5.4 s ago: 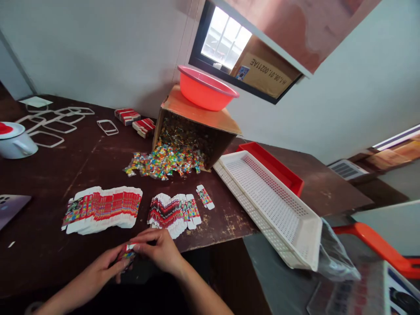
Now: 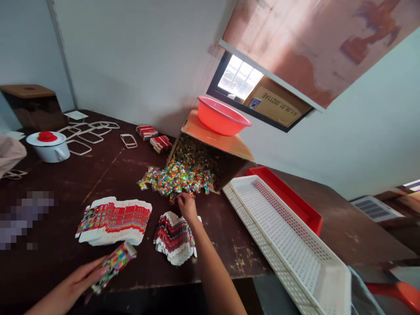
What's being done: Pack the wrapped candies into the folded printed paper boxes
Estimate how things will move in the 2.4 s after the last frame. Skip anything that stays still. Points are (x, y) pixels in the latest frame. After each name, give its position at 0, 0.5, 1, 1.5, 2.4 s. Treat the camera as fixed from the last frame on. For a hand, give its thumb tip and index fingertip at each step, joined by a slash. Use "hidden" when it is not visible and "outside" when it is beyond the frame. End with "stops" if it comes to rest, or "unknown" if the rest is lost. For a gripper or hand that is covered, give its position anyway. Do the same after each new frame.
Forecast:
colorful printed paper box: hidden (122, 259) (129, 273) (124, 275) (163, 304)
colorful wrapped candy: (175, 198) (155, 219) hidden hidden hidden
right hand: (178, 199)/(175, 199) (162, 213)/(159, 217) (140, 254)/(138, 253) (136, 266)/(134, 258) (170, 283)/(161, 278)

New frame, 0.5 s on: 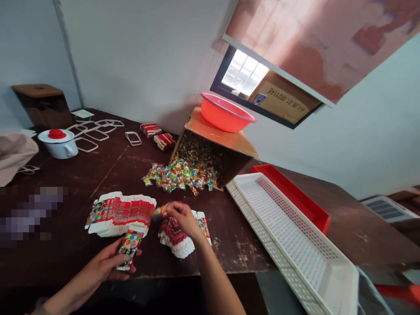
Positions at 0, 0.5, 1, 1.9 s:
colorful printed paper box: (129, 249) (136, 262) (131, 264) (168, 291)
left hand: (132, 251)/(136, 239) (139, 260)/(145, 247) (133, 246)/(142, 249) (152, 276)/(160, 263)
right hand: (166, 208)/(163, 211) (146, 244)/(143, 244) (142, 255)/(140, 248) (174, 272)/(166, 267)

